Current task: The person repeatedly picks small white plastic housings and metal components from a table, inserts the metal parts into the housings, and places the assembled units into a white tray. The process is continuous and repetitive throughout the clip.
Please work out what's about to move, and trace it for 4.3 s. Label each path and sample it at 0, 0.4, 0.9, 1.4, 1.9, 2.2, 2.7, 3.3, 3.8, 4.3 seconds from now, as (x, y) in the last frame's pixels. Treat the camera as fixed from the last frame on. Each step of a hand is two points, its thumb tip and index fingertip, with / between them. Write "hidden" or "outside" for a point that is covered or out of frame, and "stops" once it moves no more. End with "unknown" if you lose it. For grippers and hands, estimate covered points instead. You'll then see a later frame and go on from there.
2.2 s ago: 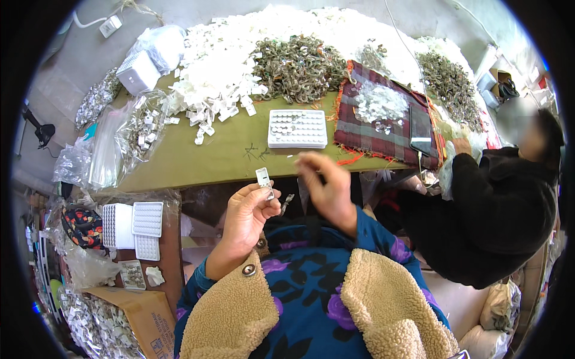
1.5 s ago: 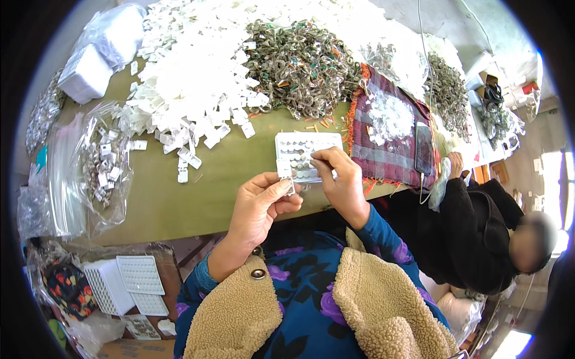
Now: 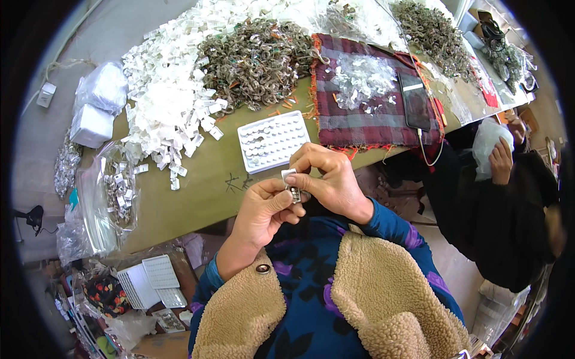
white plastic housing with coiled wire: (291, 183) (315, 186) (342, 172) (338, 168) (314, 176) (310, 177) (305, 170) hidden hidden (211, 178)
left hand: (286, 190)/(296, 186) (301, 180)/(315, 186) (337, 166)/(341, 165) (329, 165)/(336, 160) (304, 173)/(310, 168) (306, 179)/(309, 176) (304, 170)/(304, 165) (197, 167)/(185, 179) (187, 174)/(179, 174) (223, 166)/(215, 160)
right hand: (289, 186)/(291, 178) (320, 195)/(326, 183) (374, 125)/(376, 122) (368, 123)/(369, 117) (332, 179)/(314, 159) (322, 181)/(311, 162) (315, 166)/(311, 167) (301, 173)/(296, 153) (302, 167)/(298, 167) (283, 169)/(276, 157)

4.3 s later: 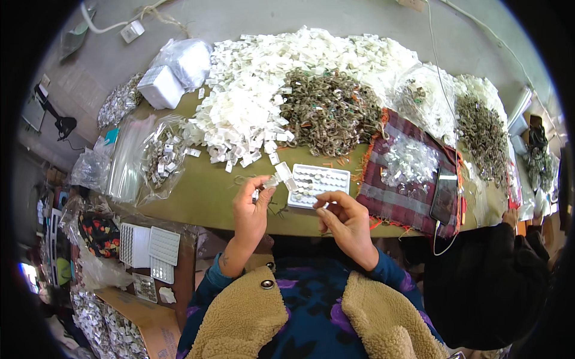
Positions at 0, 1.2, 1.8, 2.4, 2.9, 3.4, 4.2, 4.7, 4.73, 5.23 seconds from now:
white plastic housing with coiled wire: (256, 193) (277, 244) (286, 252) hidden hidden hidden hidden hidden hidden hidden
white hinged plastic housing: (285, 175) (298, 227) (303, 256) (256, 224) (249, 206) (245, 220) (255, 211) (272, 225) (272, 224) (263, 215)
coiled wire with green circuit board: hidden hidden hidden (322, 150) (274, 197) (265, 203) hidden hidden hidden hidden
left hand: (271, 188)/(266, 180) (293, 236)/(288, 226) (301, 259)/(305, 257) (254, 227)/(264, 224) (244, 209)/(258, 205) (246, 225)/(253, 217) (260, 220)/(261, 212) (275, 231)/(272, 220) (275, 231)/(271, 220) (264, 226)/(259, 217)
right hand: (319, 213)/(318, 202) (312, 221)/(310, 205) (310, 250)/(308, 244) (319, 145)/(326, 146) (281, 198)/(286, 198) (271, 207)/(270, 204) (282, 216)/(272, 180) (279, 232)/(255, 199) (278, 232)/(256, 199) (272, 218)/(275, 215)

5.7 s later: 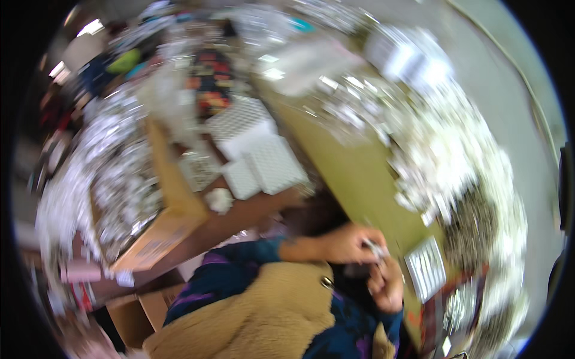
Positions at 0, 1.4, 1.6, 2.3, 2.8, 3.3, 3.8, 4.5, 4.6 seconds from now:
white hinged plastic housing: (376, 250) (369, 251) (372, 250) (370, 253) (373, 251) (374, 256) (380, 258) (397, 262) (399, 263)
coiled wire with green circuit board: hidden (374, 262) (374, 261) (376, 265) (376, 265) (376, 266) (378, 270) (386, 285) (392, 283)
left hand: (377, 259)/(381, 252) (365, 253)/(370, 250) (366, 252)/(374, 247) (373, 264)/(373, 251) (374, 258)/(374, 250) (376, 266)/(374, 255) (372, 260)/(379, 258) (392, 259)/(394, 262) (394, 259)/(396, 263)
right hand: (381, 260)/(376, 259) (374, 269)/(379, 261) (371, 273)/(379, 261) (376, 270)/(379, 266) (378, 268)/(374, 270) (377, 268)/(376, 272) (383, 275)/(390, 272) (420, 275)/(423, 275) (418, 270)/(421, 270)

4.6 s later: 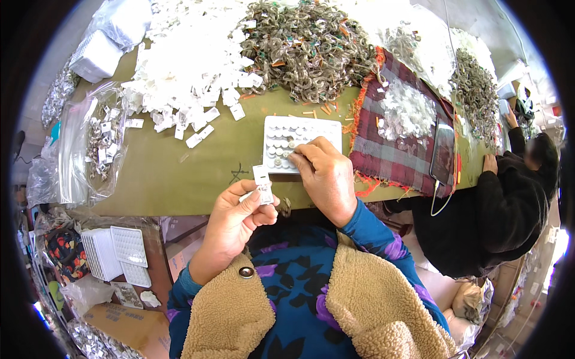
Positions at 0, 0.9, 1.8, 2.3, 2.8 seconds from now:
white plastic housing with coiled wire: hidden (245, 198) (238, 206) (240, 197) (238, 212)
white hinged plastic housing: (263, 184) (261, 182) (252, 195) (255, 183) (253, 191)
coiled wire with green circuit board: (284, 206) (276, 207) (272, 213) (274, 209) (265, 214)
left hand: (251, 191)/(262, 187) (252, 192)/(263, 184) (254, 202)/(259, 196) (249, 194)/(259, 184) (247, 205)/(255, 196)
right hand: (298, 158)/(301, 153) (283, 191)/(278, 183) (291, 178)/(283, 162) (291, 175)/(284, 164) (265, 209)/(262, 200)

